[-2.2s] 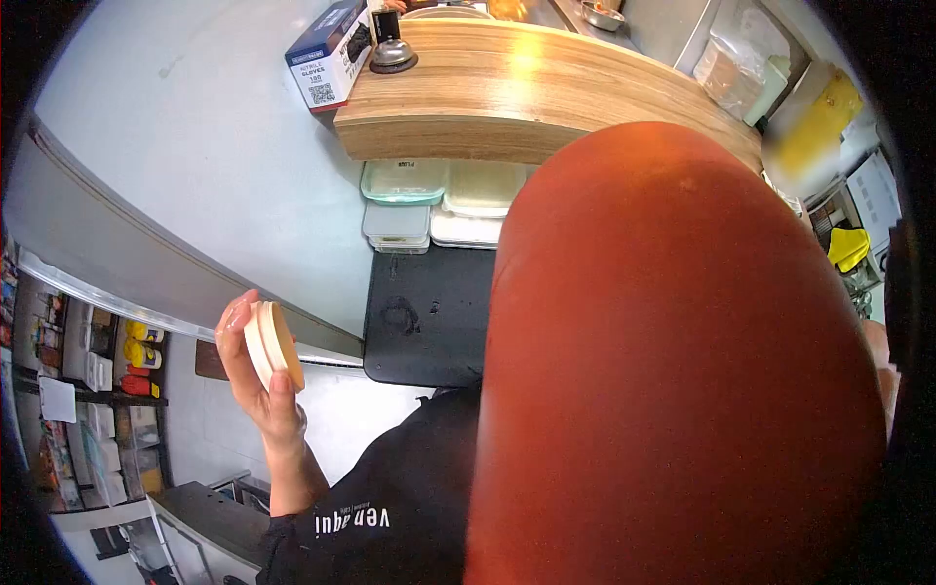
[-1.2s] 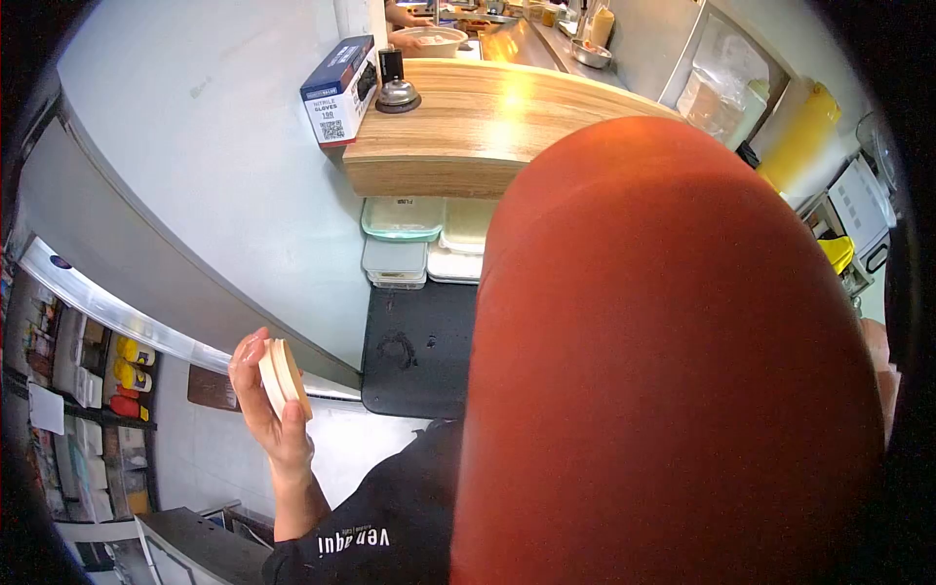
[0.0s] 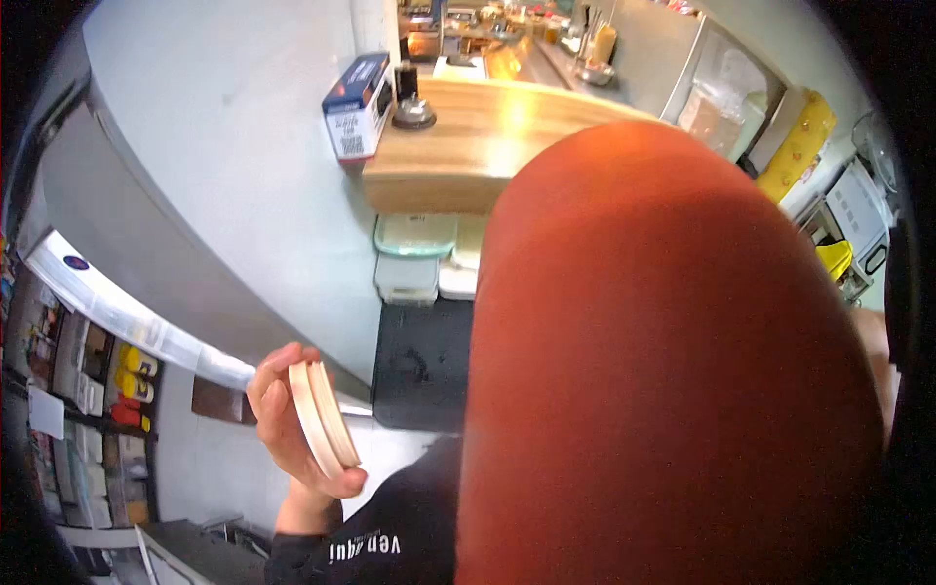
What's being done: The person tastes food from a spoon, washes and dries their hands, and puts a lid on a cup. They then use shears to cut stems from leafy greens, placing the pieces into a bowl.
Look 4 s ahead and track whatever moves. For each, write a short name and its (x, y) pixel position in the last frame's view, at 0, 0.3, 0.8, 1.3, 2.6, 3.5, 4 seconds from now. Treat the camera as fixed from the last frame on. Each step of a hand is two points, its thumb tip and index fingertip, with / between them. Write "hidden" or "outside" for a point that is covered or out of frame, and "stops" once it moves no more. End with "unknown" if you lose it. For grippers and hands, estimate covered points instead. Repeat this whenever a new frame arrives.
red mug with steel interior: (670, 366) (497, 371) (429, 356) (425, 355) hidden (623, 359) (623, 359)
round cream lid: (323, 418) (366, 401) (416, 347) (423, 345) hidden (645, 353) (645, 353)
black-handled kitchen shears: hidden hidden hidden hidden (841, 376) (821, 353) (805, 351)
left hand: (372, 473)/(277, 373) (420, 464)/(343, 349) (432, 365)/(427, 329) (434, 353)/(427, 318) (802, 417)/(813, 403) (822, 370)/(822, 366) (822, 339)/(819, 339)
right hand: (575, 378)/(655, 373) (537, 406)/(555, 348) (430, 359)/(433, 360) (511, 398)/(512, 391) (792, 471)/(789, 470) (819, 365)/(818, 361) (808, 355)/(806, 349)

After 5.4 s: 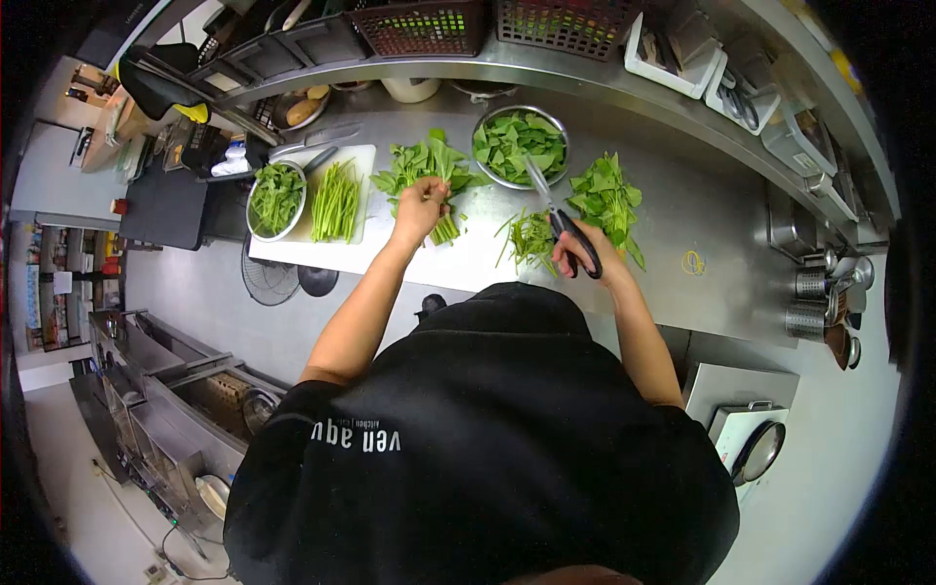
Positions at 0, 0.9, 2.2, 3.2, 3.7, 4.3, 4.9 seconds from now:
black-handled kitchen shears: (557, 218) (569, 221) (545, 192) (567, 224) (527, 224) (503, 223) (510, 206)
small leafy sprig: (437, 178) (537, 125) (511, 130) hidden hidden hidden hidden
leafy green stalk: hidden hidden hidden hidden (408, 206) (362, 188) (420, 154)
left hand: (445, 182)/(450, 184) (526, 130)/(522, 127) (505, 132)/(508, 122) (462, 227)/(450, 220) (428, 210)/(417, 209) (365, 192)/(366, 189) (424, 159)/(429, 160)
right hand: (560, 228)/(549, 220) (562, 239)/(564, 246) (535, 204)/(540, 207) (564, 236)/(566, 242) (524, 245)/(527, 235) (505, 242)/(504, 237) (509, 220)/(510, 233)

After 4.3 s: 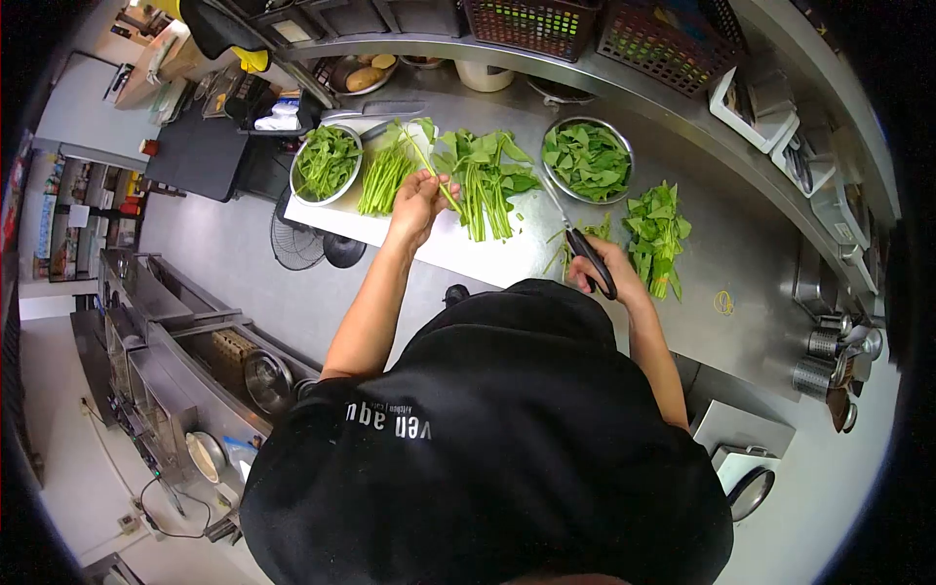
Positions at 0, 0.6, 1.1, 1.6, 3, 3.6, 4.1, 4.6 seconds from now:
black-handled kitchen shears: (573, 234) (582, 219) (609, 214) (626, 206) (625, 218) (591, 207) (458, 192) (314, 207)
leafy green stalk: (430, 170) (501, 148) (544, 145) (571, 138) (582, 146) (563, 146) (413, 147) (290, 194)
left hand: (433, 174)/(434, 172) (505, 154)/(509, 155) (547, 151)/(548, 149) (574, 147)/(571, 142) (572, 164)/(571, 158) (547, 167)/(544, 160) (398, 170)/(396, 160) (288, 207)/(285, 195)
right hand: (572, 254)/(569, 247) (581, 233)/(576, 245) (609, 222)/(602, 239) (626, 214)/(613, 228) (635, 219)/(609, 229) (591, 211)/(580, 231) (462, 177)/(452, 205) (300, 188)/(324, 215)

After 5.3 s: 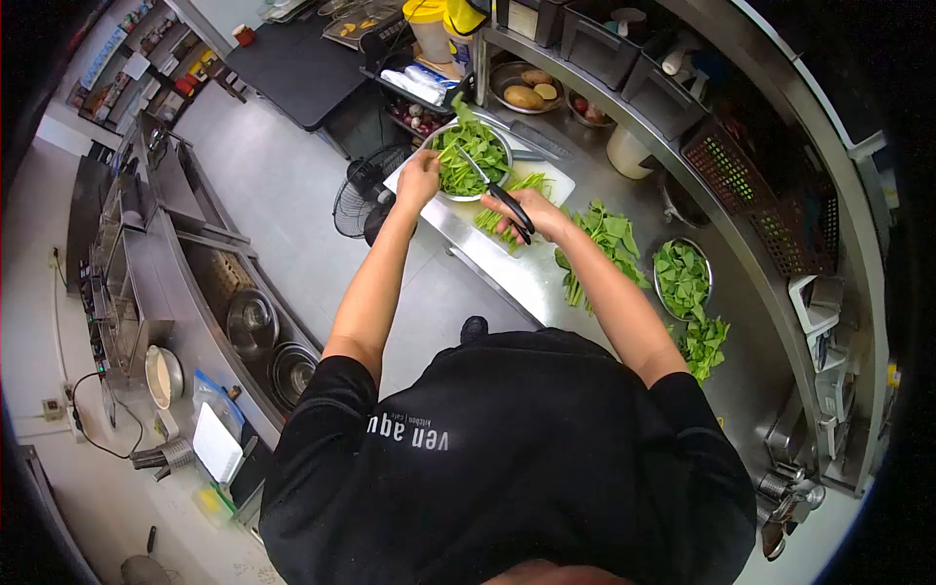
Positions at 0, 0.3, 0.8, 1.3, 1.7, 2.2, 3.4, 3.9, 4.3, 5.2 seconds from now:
black-handled kitchen shears: (493, 190) (489, 193) (516, 201) (640, 317) (681, 387) (680, 401) (673, 388) (681, 376) (674, 365) (670, 362)
leafy green stalk: (446, 152) (449, 155) (448, 145) (613, 238) (675, 323) (682, 345) (681, 339) (648, 273) (521, 206) hidden
left hand: (438, 158)/(436, 152) (443, 159)/(442, 155) (448, 146)/(449, 145) (623, 221)/(623, 215) (689, 315)/(692, 311) (692, 340)/(696, 337) (683, 336)/(687, 333) (650, 277)/(650, 265) (520, 206)/(514, 196) (589, 251)/(582, 243)
right hand: (484, 195)/(497, 213) (476, 201)/(490, 211) (509, 213)/(515, 219) (632, 348)/(648, 324) (667, 411)/(683, 391) (668, 420)/(682, 413) (662, 403)/(675, 400) (666, 396)/(689, 383) (662, 380)/(683, 369) (658, 377)/(680, 367)

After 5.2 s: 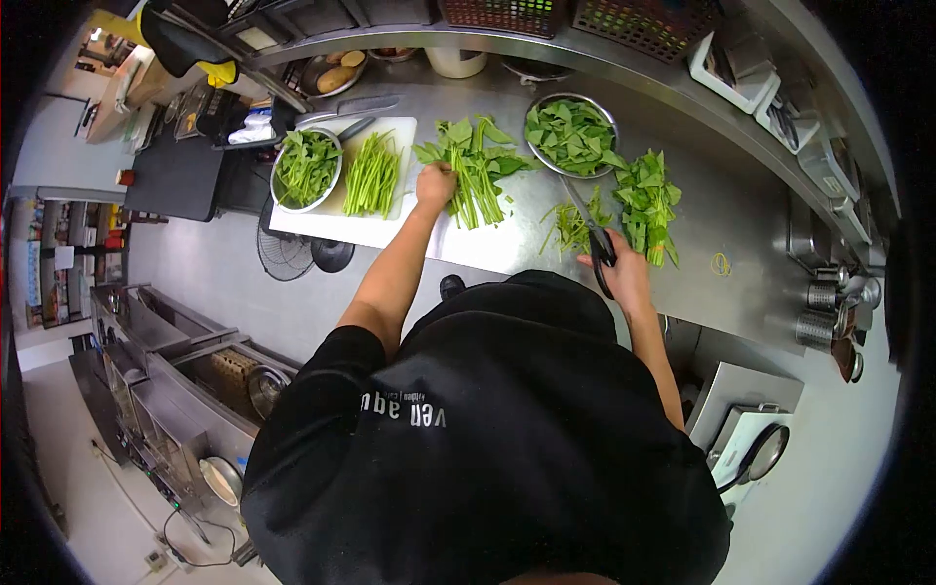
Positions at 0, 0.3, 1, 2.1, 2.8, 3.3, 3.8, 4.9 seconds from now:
black-handled kitchen shears: (592, 230) (592, 222) (568, 229) (592, 195) (616, 186) (604, 187) (601, 184) (621, 181)
leafy green stalk: (442, 162) (442, 140) (410, 159) (513, 118) (549, 118) (545, 132) (548, 143) (544, 131)
left hand: (455, 170)/(446, 166) (441, 149)/(438, 151) (402, 142)/(412, 145) (510, 99)/(518, 104) (549, 94)/(554, 98) (552, 127)/(547, 119) (557, 139)/(551, 132) (535, 134)/(530, 130)
right hand: (585, 253)/(610, 228) (583, 250)/(607, 225) (565, 247)/(567, 232) (601, 207)/(588, 223) (615, 192)/(608, 207) (600, 198)/(600, 211) (601, 190)/(596, 212) (617, 194)/(617, 204)

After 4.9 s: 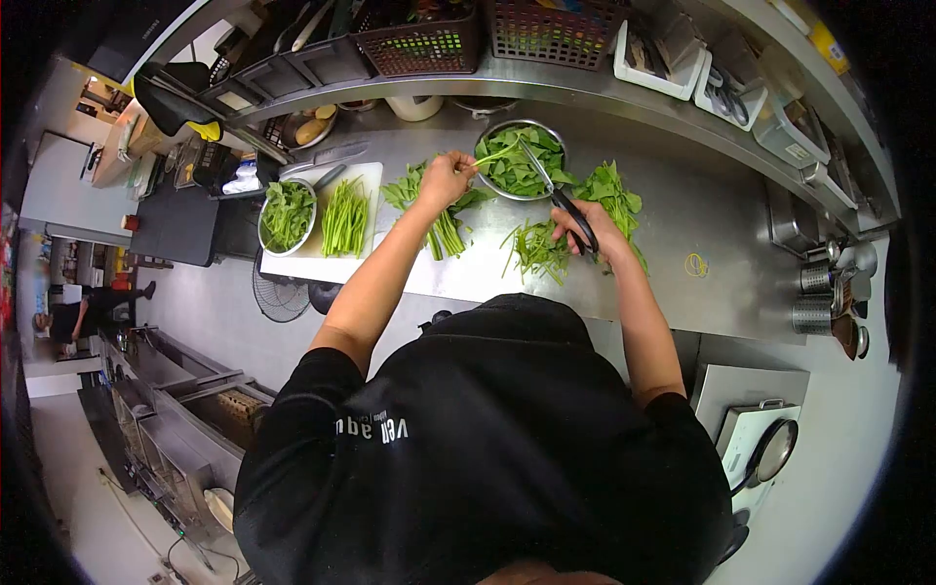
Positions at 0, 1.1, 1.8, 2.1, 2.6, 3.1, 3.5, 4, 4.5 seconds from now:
black-handled kitchen shears: (556, 195) (475, 215) (285, 236) (317, 245) (435, 230) (563, 251) (573, 264) (575, 259) (549, 249)
leafy green stalk: (484, 159) (432, 171) (266, 258) (269, 253) (384, 185) (530, 193) (564, 207) (526, 192) (330, 228)
left hand: (475, 164)/(471, 161) (430, 176)/(425, 175) (262, 232)/(264, 234) (248, 232)/(250, 230) (377, 150)/(379, 148) (537, 201)/(531, 189) (555, 227)/(546, 220) (521, 215)/(514, 209) (334, 235)/(326, 232)
right hand: (552, 207)/(557, 218) (467, 230)/(483, 237) (276, 253)/(305, 245) (318, 269)/(340, 244) (438, 266)/(455, 223) (557, 282)/(579, 249) (566, 288)/(593, 271) (565, 282)/(590, 255) (541, 271)/(563, 249)

